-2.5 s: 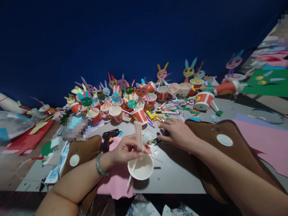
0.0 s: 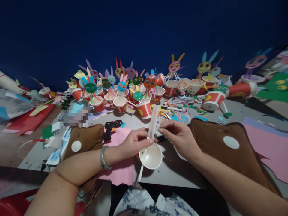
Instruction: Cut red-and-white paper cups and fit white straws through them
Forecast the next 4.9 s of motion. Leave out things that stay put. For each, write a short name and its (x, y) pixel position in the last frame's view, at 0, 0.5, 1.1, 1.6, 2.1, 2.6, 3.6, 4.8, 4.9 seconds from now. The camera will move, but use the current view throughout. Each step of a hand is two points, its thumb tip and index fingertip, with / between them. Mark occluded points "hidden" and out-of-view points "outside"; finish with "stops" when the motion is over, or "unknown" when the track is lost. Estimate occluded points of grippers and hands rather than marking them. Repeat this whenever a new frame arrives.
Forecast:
left hand: (155, 141)/(159, 142) (159, 145)/(159, 145) (157, 142)/(158, 145) (154, 141)/(158, 141) (158, 147)/(162, 148) (156, 143)/(161, 146) (156, 143)/(161, 145) (157, 137)/(154, 143) (158, 138)/(155, 144)
right hand: (158, 129)/(162, 128) (162, 124)/(163, 126) (165, 126)/(166, 127) (163, 130)/(161, 131) (161, 136)/(158, 137) (157, 133)/(158, 128) (154, 130)/(154, 124) (156, 138)/(158, 143) (155, 139)/(157, 145)

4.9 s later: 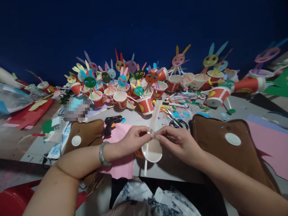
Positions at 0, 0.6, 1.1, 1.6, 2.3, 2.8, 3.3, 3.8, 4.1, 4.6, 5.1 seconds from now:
red-and-white paper cup with white straws: (151, 150) (153, 156) (153, 157) (153, 158) (153, 163) (153, 169) (152, 177) (150, 174) (149, 170) (146, 173) (145, 181)
left hand: (159, 134)/(156, 140) (157, 141)/(158, 147) (159, 136)/(157, 146) (158, 131)/(153, 144) (160, 136)/(161, 143) (164, 139)/(164, 148) (165, 147)/(166, 158) (164, 143)/(162, 154) (164, 142)/(160, 152) (164, 147)/(161, 157) (165, 156)/(161, 164)
right hand: (156, 135)/(158, 141) (153, 135)/(162, 143) (155, 136)/(164, 142) (161, 139)/(162, 142) (163, 139)/(160, 139) (163, 138)/(157, 134) (159, 144)/(158, 142) (156, 139)/(165, 137) (154, 139)/(166, 140) (155, 141)/(152, 138) (156, 133)/(152, 138)

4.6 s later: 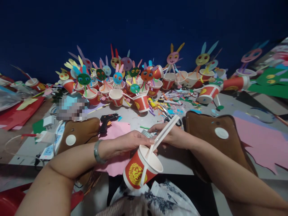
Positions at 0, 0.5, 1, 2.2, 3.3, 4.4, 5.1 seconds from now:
red-and-white paper cup with white straws: (142, 168) (141, 176) (140, 185) (146, 183) (147, 181) (143, 167) (138, 164)
roll of clear tape: (148, 134) (145, 134) (144, 143) (145, 138) (161, 142) (161, 136) (157, 137)
left hand: (160, 142)/(157, 152) (160, 151)/(157, 159) (163, 164)/(160, 159) (160, 156)/(156, 155) (152, 153)/(154, 151) (151, 134)/(149, 138) (150, 133)/(147, 138)
right hand: (151, 138)/(148, 135) (151, 129)/(148, 135) (161, 154)/(150, 143) (145, 147)/(151, 146) (165, 153)/(162, 148) (163, 140)/(162, 137) (163, 145)/(158, 135)

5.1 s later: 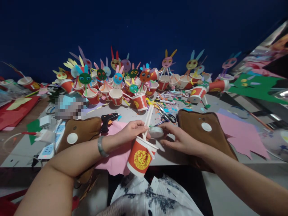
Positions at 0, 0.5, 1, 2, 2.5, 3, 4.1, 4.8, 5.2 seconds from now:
red-and-white paper cup with white straws: (141, 156) (143, 154) (143, 153) (143, 150) (142, 152) (141, 156) (145, 157) (150, 158) (151, 156)
roll of clear tape: (156, 132) (150, 131) (150, 130) (150, 127) (149, 129) (147, 128) (151, 123) (151, 123) hidden
small black thread snips: hidden (161, 123) (162, 123) (180, 122) (178, 119) hidden (160, 137) (154, 132) (166, 125)
left hand: (151, 127)/(148, 132) (148, 125)/(145, 127) unknown
right hand: (162, 139)/(157, 130) (169, 120)/(171, 121) (172, 123)/(170, 120) (173, 121)/(179, 124) (172, 119)/(175, 122) unknown

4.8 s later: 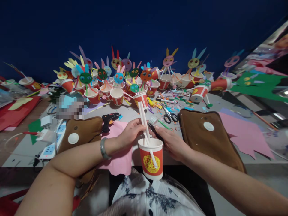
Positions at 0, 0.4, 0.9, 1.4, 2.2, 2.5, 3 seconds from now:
red-and-white paper cup with white straws: (152, 158) (153, 156) (151, 152) (149, 153) (151, 149) (148, 144) (145, 138)
small black thread snips: (155, 131) (168, 125) (161, 126) (160, 125) (166, 113) hidden hidden
left hand: (151, 127)/(149, 127) (150, 124)/(148, 125) (151, 126)/(147, 125) (153, 127)/(151, 124) (153, 128)/(151, 125) (150, 123)/(149, 122) (147, 116)/(145, 115)
right hand: (154, 124)/(153, 137) (158, 128)/(156, 131) (150, 129)/(148, 126) (150, 130)/(148, 129) (161, 117)/(159, 116) (162, 110)/(164, 108) (149, 118)/(148, 118)

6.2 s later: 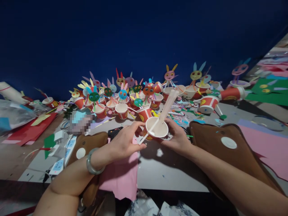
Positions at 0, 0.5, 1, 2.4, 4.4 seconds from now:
red-and-white paper cup with white straws: (156, 129) (152, 133) (150, 141) (158, 148) (154, 152)
left hand: (144, 143)/(146, 125) (151, 142)/(146, 125) (153, 155)/(155, 136) (159, 165)/(161, 142) (157, 169)/(156, 138)
right hand: (154, 138)/(156, 120) (152, 143)/(152, 126) (162, 131)/(159, 127) (163, 140)/(163, 134) (159, 142)/(158, 144)

